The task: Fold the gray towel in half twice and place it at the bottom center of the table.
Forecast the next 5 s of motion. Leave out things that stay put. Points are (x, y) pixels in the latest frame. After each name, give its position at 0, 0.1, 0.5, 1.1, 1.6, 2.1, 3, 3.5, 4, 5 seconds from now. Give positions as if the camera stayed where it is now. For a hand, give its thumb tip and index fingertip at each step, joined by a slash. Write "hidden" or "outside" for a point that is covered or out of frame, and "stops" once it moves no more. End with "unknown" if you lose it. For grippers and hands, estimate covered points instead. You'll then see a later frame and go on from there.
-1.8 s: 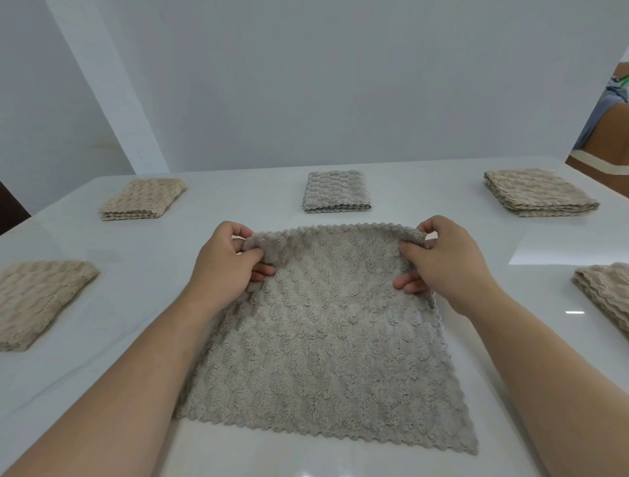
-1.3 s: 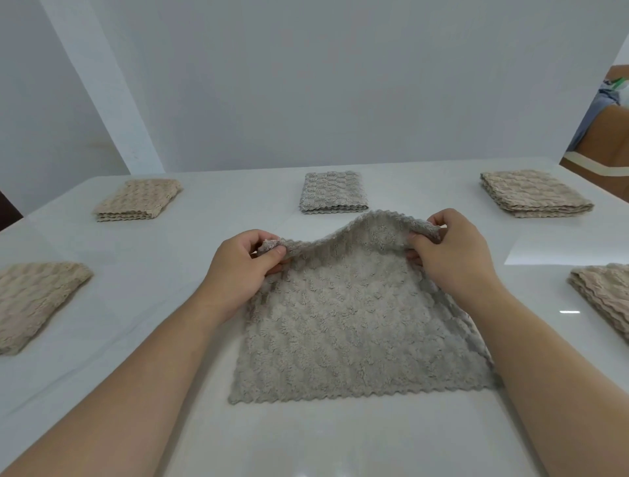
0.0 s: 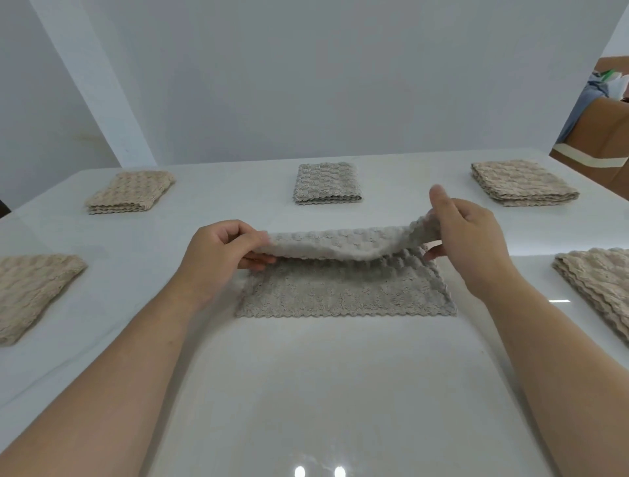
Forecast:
left hand: (264, 235)/(263, 249) (264, 226)/(264, 251) (261, 266)/(267, 251) (259, 284)/(293, 259) (258, 291)/(294, 266) (264, 292)/(284, 262) (337, 260)/(328, 237) (316, 256)/(302, 232) (302, 254)/(280, 233) (365, 281)/(335, 239)
right hand: (431, 186)/(423, 228) (423, 197)/(424, 235) (429, 252)/(414, 236) (433, 260)/(402, 243) (433, 264)/(400, 248) (425, 275)/(394, 256) (347, 260)/(349, 235) (364, 253)/(377, 231) (388, 248)/(406, 231) (423, 239)/(456, 241)

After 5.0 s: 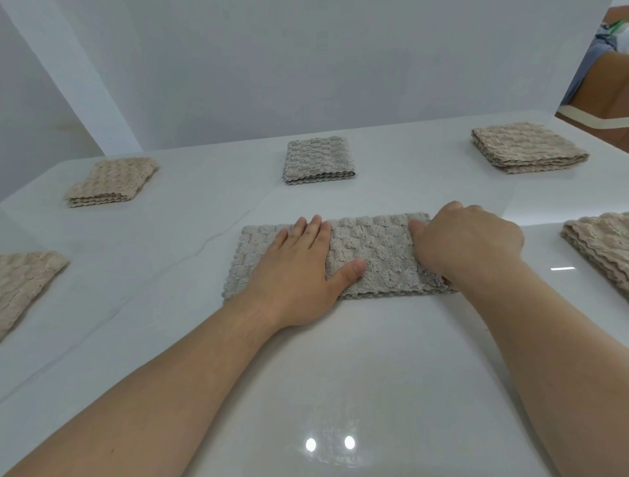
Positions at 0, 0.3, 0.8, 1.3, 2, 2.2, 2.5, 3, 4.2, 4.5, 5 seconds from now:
gray textured towel: (342, 258) (343, 257) (353, 246) (368, 243) (326, 262) (325, 262) (326, 262) (326, 263) (314, 268) stops
left hand: (360, 262)/(327, 218) (363, 265)/(327, 219) (383, 302)/(338, 221) (396, 310)/(374, 220) (326, 244)/(323, 241) (314, 248)/(318, 240) (319, 237)/(325, 240) (322, 246)/(325, 246) (283, 232)/(276, 214) (290, 221)/(282, 235) (308, 220)/(306, 220)
right hand: (421, 213)/(457, 214) (415, 212)/(432, 227) (404, 144)/(405, 178) (383, 146)/(391, 174) (368, 182)/(363, 197) (364, 203)/(360, 206) (352, 214)/(351, 223) (347, 211)/(356, 218) (343, 225)/(354, 221) (338, 228)/(356, 223) (335, 224)/(343, 225)

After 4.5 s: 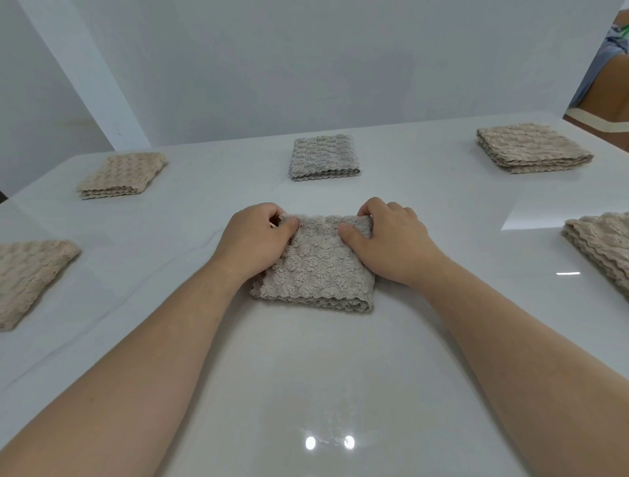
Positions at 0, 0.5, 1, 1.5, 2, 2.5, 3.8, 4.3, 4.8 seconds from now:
gray textured towel: (317, 263) (319, 265) (310, 271) (330, 260) (321, 260) (316, 256) (317, 253) (326, 256) (338, 259)
left hand: (295, 216)/(287, 229) (312, 214)/(310, 214) (311, 201)/(300, 194) (302, 212)/(299, 218) (289, 220)/(283, 213) (261, 268)/(260, 257) (276, 261)/(266, 254) (296, 217)/(294, 190) (323, 239)/(308, 215)
right hand: (341, 223)/(360, 218) (339, 217)/(346, 220) (335, 222)/(352, 235) (349, 205)/(363, 198) (333, 247)/(340, 237) (292, 302)/(295, 277) (281, 284)/(287, 285) (343, 208)/(340, 190) (344, 237)/(338, 215)

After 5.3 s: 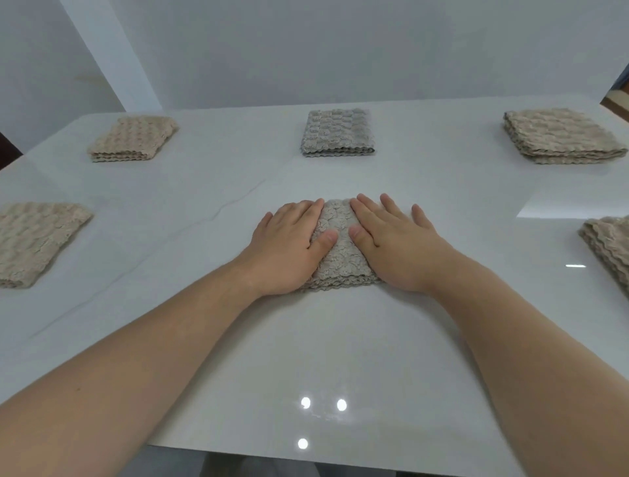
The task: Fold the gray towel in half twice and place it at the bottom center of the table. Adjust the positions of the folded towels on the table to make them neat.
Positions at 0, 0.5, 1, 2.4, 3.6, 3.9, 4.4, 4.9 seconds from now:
gray textured towel: (340, 245) (329, 252) (328, 253) (330, 252) (324, 251) stops
left hand: (331, 228)/(320, 198) (289, 208)/(290, 213) (283, 228)/(261, 230) (314, 263)/(318, 218) (310, 144)/(301, 150) (308, 110)/(298, 116) (299, 117)/(303, 118) (324, 131)/(329, 113)
right hand: (355, 224)/(355, 197) (365, 200)/(361, 210) (383, 230)/(399, 230) (346, 243)/(354, 219) (342, 141)/(353, 155) (363, 105)/(362, 109) (365, 124)/(360, 123) (360, 121)/(361, 109)

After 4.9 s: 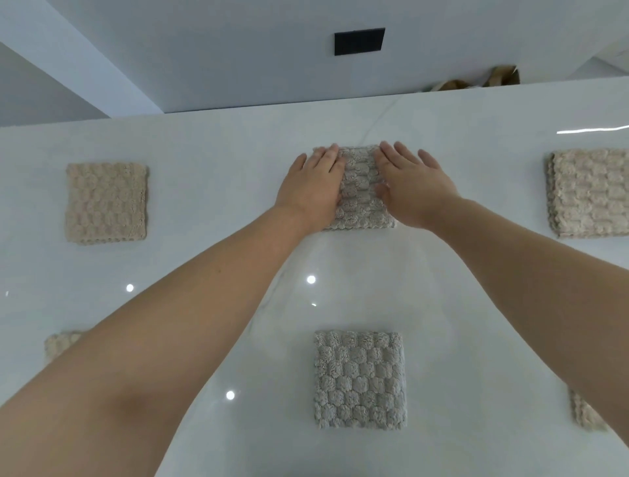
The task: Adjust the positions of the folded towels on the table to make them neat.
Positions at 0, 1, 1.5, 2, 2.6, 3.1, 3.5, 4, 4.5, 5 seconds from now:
beige folded towel: (589, 413) (589, 413) (589, 413) (589, 413) (589, 413) (589, 413) (621, 379) (609, 374) (610, 374) (603, 373)
left hand: (337, 191)/(339, 152) (317, 202)/(328, 181) (399, 320)/(413, 296) outside outside (600, 418)/(608, 430) (604, 410)/outside (583, 406)/(594, 421) (597, 384)/(605, 405) (578, 349)/(562, 339)
right hand: (380, 181)/(380, 145) (394, 159)/(381, 170) (501, 281)/(470, 279) outside outside outside outside outside outside outside

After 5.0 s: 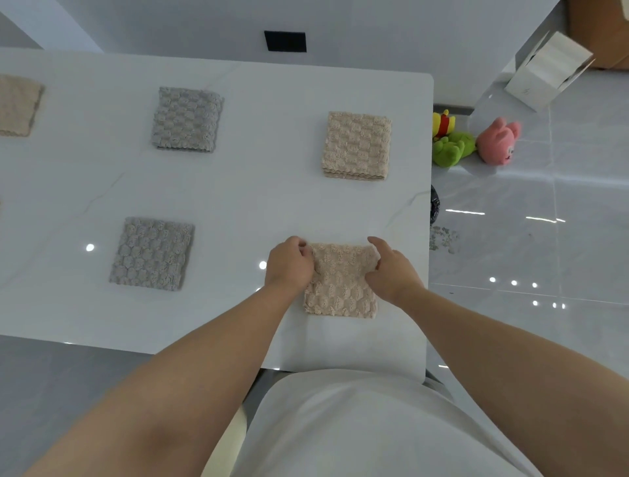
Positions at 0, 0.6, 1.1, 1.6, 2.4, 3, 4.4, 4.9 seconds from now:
beige folded towel: (341, 280) (340, 282) (341, 283) (342, 281) (342, 280) (343, 282) (322, 279) (322, 279)
left hand: (304, 247)/(305, 245) (309, 245)/(313, 246) (309, 251)/(317, 247) (318, 280)/(306, 286) (303, 307)/(301, 283) (316, 300)/(333, 247) (374, 228)/(378, 222) (346, 177)/(350, 173)
right hand: (375, 272)/(370, 236) (373, 255)/(372, 253) (378, 257)/(373, 254) (367, 294)/(381, 283) (367, 306)/(375, 289) (356, 307)/(361, 252) (411, 189)/(402, 180) (356, 111)/(348, 102)

